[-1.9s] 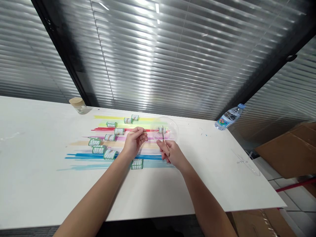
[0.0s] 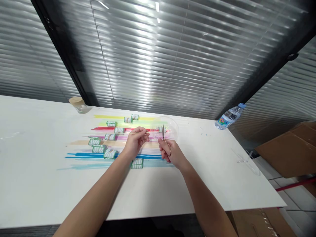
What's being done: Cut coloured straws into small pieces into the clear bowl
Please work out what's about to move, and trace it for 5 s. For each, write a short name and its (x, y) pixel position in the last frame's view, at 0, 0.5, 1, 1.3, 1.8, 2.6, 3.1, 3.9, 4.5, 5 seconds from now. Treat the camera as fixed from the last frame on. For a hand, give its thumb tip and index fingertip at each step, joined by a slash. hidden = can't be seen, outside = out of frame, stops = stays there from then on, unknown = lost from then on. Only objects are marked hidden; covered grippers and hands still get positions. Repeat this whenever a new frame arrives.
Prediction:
left hand: (148, 130)/(145, 133) (148, 131)/(144, 133) (148, 130)/(145, 133) (151, 133)/(147, 135) (150, 132)/(147, 135) (150, 132)/(148, 135) (151, 132)/(148, 134) (151, 132)/(150, 132) (151, 131)/(149, 131) (154, 134)/(152, 133)
right hand: (158, 138)/(162, 150) (155, 142)/(163, 154) (153, 144)/(164, 154) (153, 143)/(163, 153) (154, 142)/(164, 153) stops

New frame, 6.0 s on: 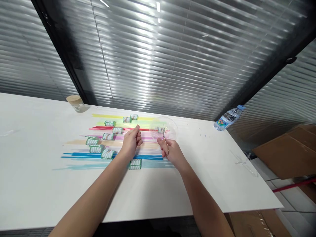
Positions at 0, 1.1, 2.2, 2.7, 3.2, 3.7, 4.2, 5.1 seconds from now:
left hand: (141, 124)/(138, 136) (145, 127)/(140, 136) (145, 128)/(139, 137) (144, 127)/(139, 136) (144, 127)/(139, 136) (144, 127)/(139, 136) (147, 129)/(141, 137) (146, 129)/(142, 136)

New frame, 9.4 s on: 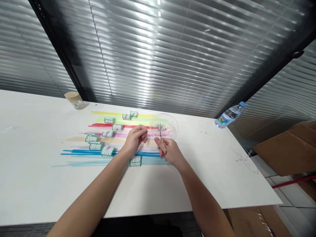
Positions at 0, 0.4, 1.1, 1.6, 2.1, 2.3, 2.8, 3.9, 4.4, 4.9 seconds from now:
left hand: (148, 129)/(143, 135) (147, 129)/(143, 133) (141, 126)/(137, 131) (147, 128)/(143, 134) (150, 130)/(145, 135) (150, 131)/(145, 136) (146, 126)/(141, 134) (149, 128)/(144, 133) stops

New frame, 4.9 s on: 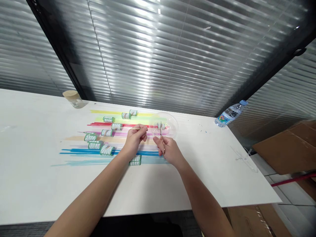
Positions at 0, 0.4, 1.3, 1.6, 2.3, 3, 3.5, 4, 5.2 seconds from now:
left hand: (149, 128)/(145, 133) (149, 127)/(145, 131) (151, 129)/(147, 133) (151, 129)/(147, 133) (152, 129)/(148, 132) (150, 128)/(147, 131) (154, 130)/(151, 133) stops

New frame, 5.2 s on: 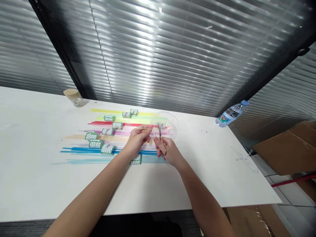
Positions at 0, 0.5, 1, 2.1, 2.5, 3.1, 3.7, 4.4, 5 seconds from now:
left hand: (154, 129)/(152, 131) (152, 128)/(150, 129) (157, 132)/(154, 132) (156, 132)/(154, 131) (155, 129)/(155, 129) (146, 121)/(143, 134) (147, 123)/(142, 133) (149, 124)/(143, 133) (149, 124)/(143, 134)

